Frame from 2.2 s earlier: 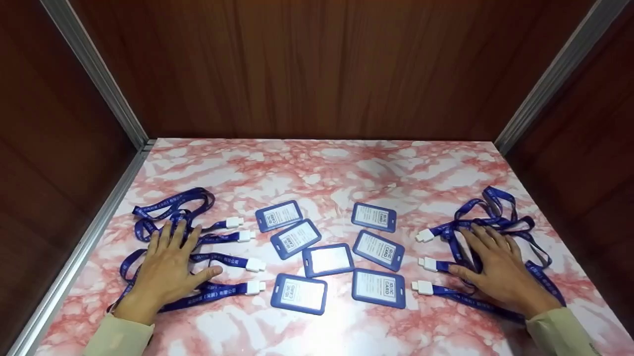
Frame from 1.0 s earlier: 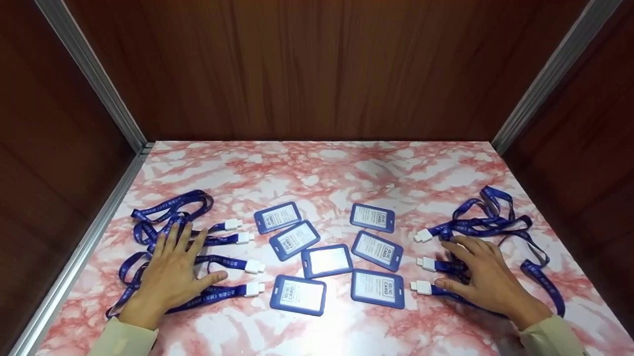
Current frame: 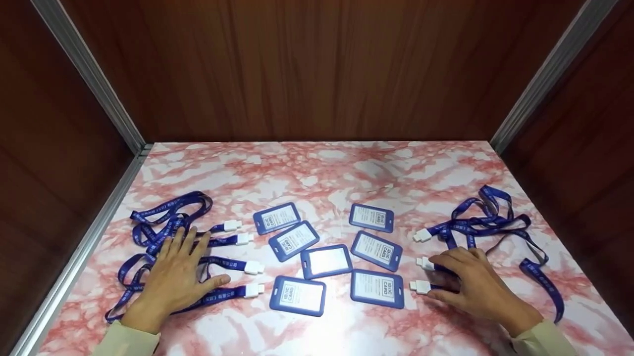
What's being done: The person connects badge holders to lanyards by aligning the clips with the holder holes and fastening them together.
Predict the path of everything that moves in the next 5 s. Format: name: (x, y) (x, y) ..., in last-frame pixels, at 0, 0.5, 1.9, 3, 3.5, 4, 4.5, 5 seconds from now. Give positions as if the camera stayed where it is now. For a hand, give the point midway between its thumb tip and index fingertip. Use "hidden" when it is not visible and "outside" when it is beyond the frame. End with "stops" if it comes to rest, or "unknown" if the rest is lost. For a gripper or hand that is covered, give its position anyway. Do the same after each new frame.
right hand: (432, 274) (430, 281) (422, 287) stops

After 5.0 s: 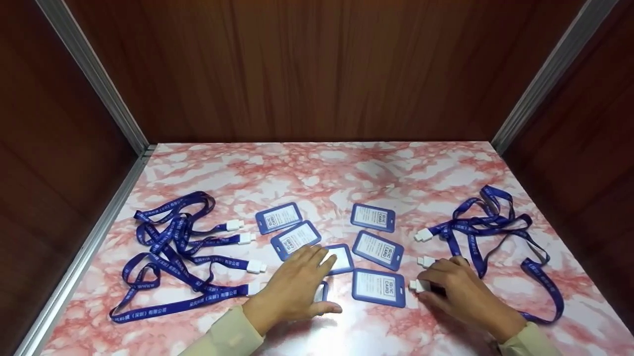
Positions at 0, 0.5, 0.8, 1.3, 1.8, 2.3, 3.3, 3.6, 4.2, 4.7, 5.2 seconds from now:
left hand: (344, 277) (361, 282) (365, 281) (372, 281) (376, 282) (376, 282) (374, 286) stops

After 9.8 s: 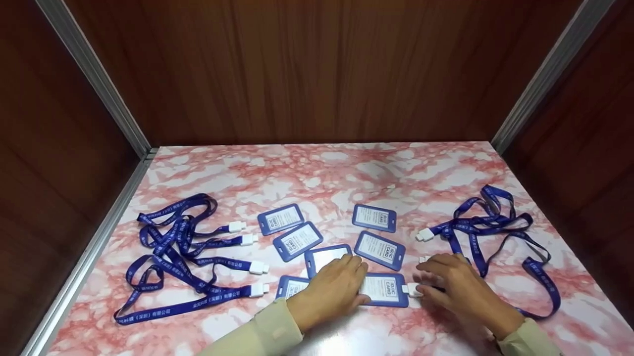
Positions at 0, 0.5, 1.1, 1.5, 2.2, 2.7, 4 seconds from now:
left hand: (373, 279) (370, 273) (366, 273) (365, 271) (369, 272) (373, 271) (380, 259)
right hand: (421, 277) (426, 269) (431, 262) stops

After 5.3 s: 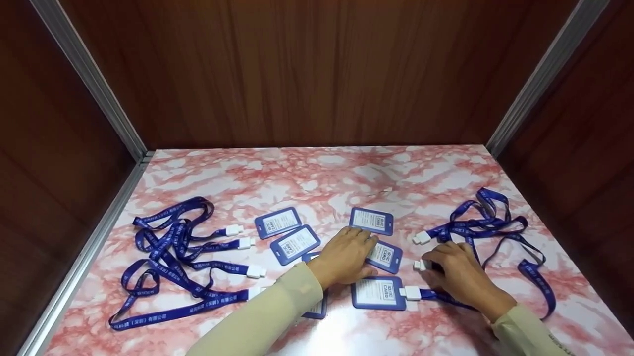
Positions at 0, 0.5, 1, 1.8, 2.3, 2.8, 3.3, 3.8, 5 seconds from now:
right hand: (427, 264) (425, 264) (425, 264) (424, 264) (424, 264) (422, 264) (420, 262) (419, 262) (415, 260)

